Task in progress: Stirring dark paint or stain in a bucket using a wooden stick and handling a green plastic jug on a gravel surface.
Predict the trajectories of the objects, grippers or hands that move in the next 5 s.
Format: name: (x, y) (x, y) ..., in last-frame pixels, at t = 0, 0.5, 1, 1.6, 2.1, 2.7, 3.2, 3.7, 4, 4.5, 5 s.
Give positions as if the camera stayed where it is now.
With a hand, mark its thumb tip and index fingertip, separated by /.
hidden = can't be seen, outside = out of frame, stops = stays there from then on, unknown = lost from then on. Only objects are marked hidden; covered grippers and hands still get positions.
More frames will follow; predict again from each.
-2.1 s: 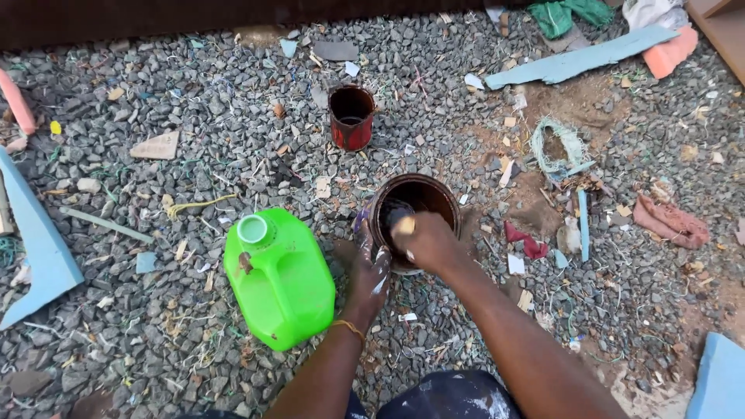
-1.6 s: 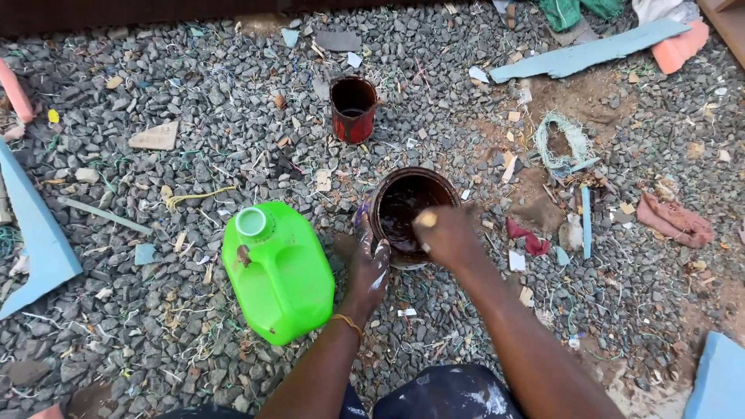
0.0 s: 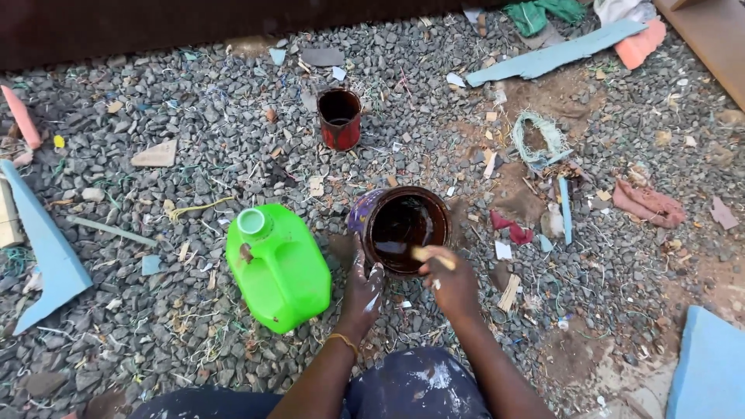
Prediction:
wooden stirring stick: (423, 254) (405, 257) (433, 241) (419, 242) (393, 214) (395, 196) (404, 216) (418, 188) (418, 190) (401, 199) (400, 212)
purple paint can: (403, 229) (399, 230) (403, 228) (403, 228) (402, 219) (401, 214) (399, 213) (398, 218) (403, 221) (404, 215) (407, 213)
left hand: (380, 266)/(354, 249) (377, 264)/(354, 236) (378, 258)/(353, 234) (379, 256)/(354, 238) (380, 244)/(358, 229) (386, 240)/(366, 227) (382, 234)/(375, 224) (383, 259)/(368, 231) (387, 266)/(376, 241) (390, 263)/(382, 238) (391, 272)/(382, 244)
right hand: (431, 256)/(427, 249) (422, 260)/(416, 251) (432, 256)/(426, 246) (426, 258)/(422, 247) (393, 217)/(384, 216) (391, 205)/(387, 210) (406, 217)/(407, 222) (408, 199)/(402, 201) (408, 201)/(404, 203) (399, 218)/(394, 211) (403, 214)/(398, 216)

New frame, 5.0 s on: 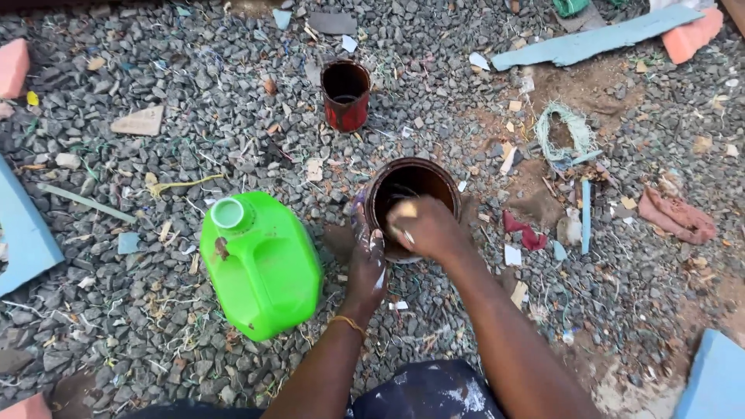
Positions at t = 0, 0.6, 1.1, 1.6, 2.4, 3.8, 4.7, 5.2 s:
wooden stirring stick: (405, 211) (436, 215) (419, 261) (421, 255) (454, 242) (407, 212) (415, 218) (410, 232)
purple paint can: (411, 208) (413, 210) (411, 244) (411, 242) (414, 235) (412, 230) (411, 218) (407, 227)
left hand: (388, 268)/(381, 239) (384, 268)/(379, 237) (380, 282)/(377, 248) (373, 271)/(365, 238) (375, 280)/(371, 247) (382, 246)/(376, 217) (387, 263)/(379, 230) (387, 256)/(370, 224)
right hand: (408, 214)/(402, 214) (443, 226)/(435, 218) (438, 256)/(432, 250) (440, 256)/(434, 247) (457, 250)/(451, 243) (410, 214)/(410, 217) (416, 222)/(408, 224) (408, 230)/(402, 233)

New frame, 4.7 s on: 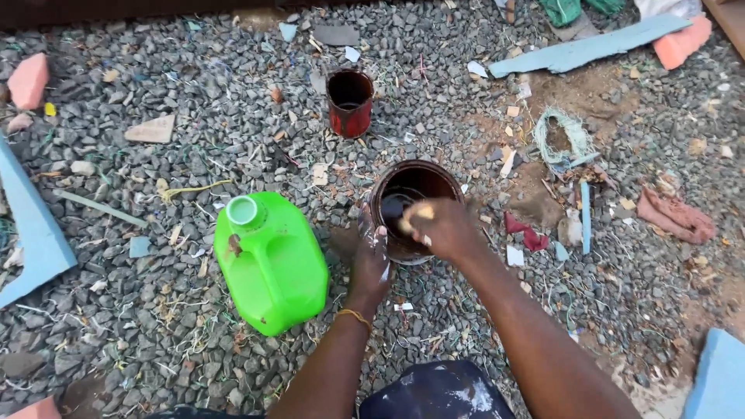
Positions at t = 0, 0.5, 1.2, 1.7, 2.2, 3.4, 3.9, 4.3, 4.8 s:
wooden stirring stick: (419, 213) (414, 226) (422, 208) (424, 204) (415, 241) (395, 282) (412, 235) (425, 256) (411, 239)
purple paint can: (416, 211) (413, 214) (412, 147) (415, 27) (415, 27) (381, 195) (383, 183) (383, 182) (387, 188)
left hand: (391, 260)/(383, 228) (392, 252)/(374, 221) (390, 244)/(392, 229) (372, 278)/(367, 255) (382, 285)/(379, 278) (390, 328)/(378, 307) (393, 325)/(389, 299) (396, 320)/(383, 300) (386, 336)/(383, 309)
right hand: (419, 217)/(412, 219) (412, 223)/(406, 227) (437, 203)/(430, 205) (431, 207)/(431, 206) (423, 234)/(416, 235) (399, 280)/(399, 283) (406, 241)/(401, 240) (417, 257)/(415, 255) (418, 254)/(407, 247)

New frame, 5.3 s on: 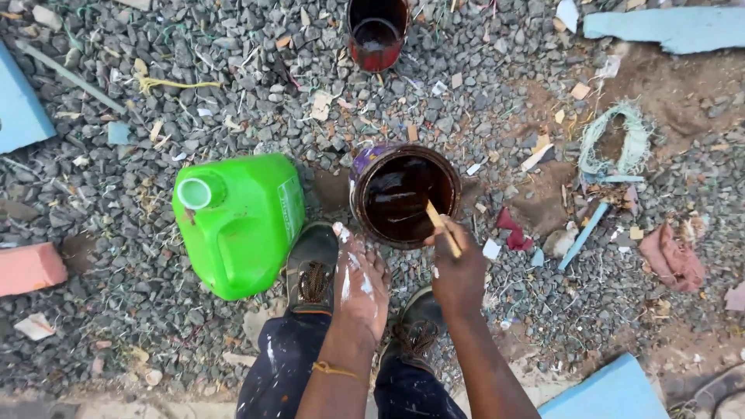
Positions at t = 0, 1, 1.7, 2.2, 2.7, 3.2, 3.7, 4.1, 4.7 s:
wooden stirring stick: (436, 221) (440, 233) (436, 206) (483, 249) (513, 290) (481, 271) (414, 222) (384, 208) (401, 238)
purple paint can: (405, 194) (420, 197) (413, 200) (405, 201) (398, 205) (396, 203) (389, 199) (391, 191) (391, 174)
left hand: (340, 241)/(365, 240) (346, 236)/(352, 234) (358, 240)/(351, 234) (363, 254)/(361, 236) (377, 263)/(371, 244) (373, 263)/(364, 244) (370, 258)/(371, 242) (381, 253)/(380, 239) (357, 251)/(370, 235)
right hand: (430, 235)/(425, 225) (457, 250)/(455, 236) (440, 218)/(438, 212) (521, 279)/(512, 261) (558, 347)/(557, 326) (514, 310)/(518, 285) (422, 228)/(425, 218) (401, 221)/(385, 201) (417, 293)/(404, 259)

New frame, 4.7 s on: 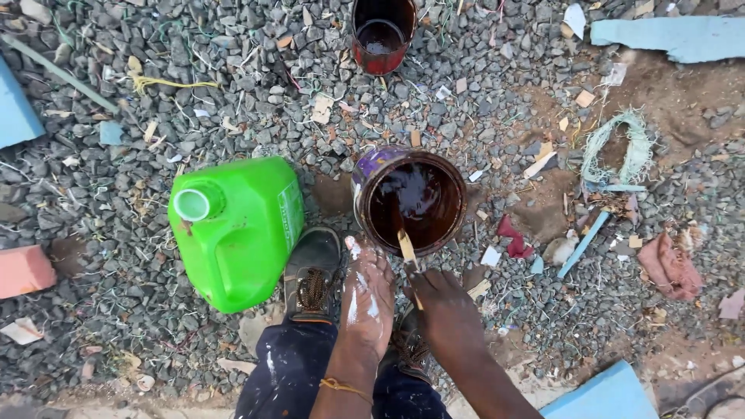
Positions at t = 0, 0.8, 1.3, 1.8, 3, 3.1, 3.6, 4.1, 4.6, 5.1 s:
wooden stirring stick: (406, 248) (443, 246) (449, 216) (392, 226) (394, 227) (420, 201) (402, 230) (428, 198) (407, 223) (422, 219)
left hand: (361, 261)/(374, 242) (366, 256)/(377, 247) (362, 253)/(368, 243) (365, 249)/(368, 235) (352, 246)/(371, 233) (350, 247)/(368, 236) (354, 249)/(369, 234) (347, 239)/(374, 236) (350, 235)/(376, 251) (349, 243)/(371, 230)
right hand: (421, 305)/(409, 270) (474, 279)/(465, 259) (451, 243)/(450, 225) (395, 249)/(396, 242) (406, 235)/(403, 219) (421, 223)/(418, 208) (410, 239)/(404, 217) (428, 224)/(431, 211) (416, 240)/(417, 234) (424, 243)/(421, 221)

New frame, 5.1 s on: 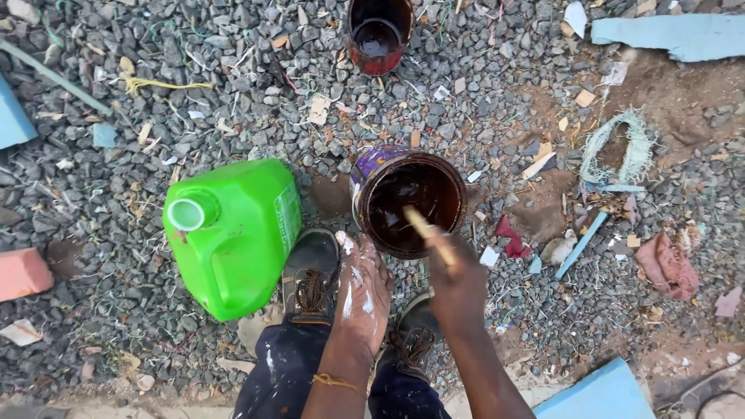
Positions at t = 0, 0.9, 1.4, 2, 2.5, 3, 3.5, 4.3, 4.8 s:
wooden stirring stick: (423, 227) (435, 228) (430, 231) (398, 244) (445, 205) stops
green plastic jug: (233, 237) (233, 237) (233, 237) (233, 237) (233, 237) (216, 221) (219, 229) (351, 300) (413, 328)
white jug cap: (185, 214) (185, 214) (185, 214) (185, 214) (185, 214) (185, 214) (197, 234) (319, 262) (376, 275)
left hand: (348, 250)/(370, 234) (353, 251)/(371, 237) (354, 249)/(376, 237) (355, 245)/(378, 235) (379, 271)/(389, 254) (217, 239)/(193, 233) (227, 234)/(219, 239) (390, 334)/(373, 353) (369, 267)/(369, 275)
right hand: (424, 249)/(421, 227) (423, 243)/(429, 220) (426, 246)/(433, 232) (405, 254)/(397, 236) (423, 223)/(450, 212) (247, 269)/(272, 222) (237, 281)/(270, 234) (378, 347)/(368, 331) (410, 306)/(430, 290)

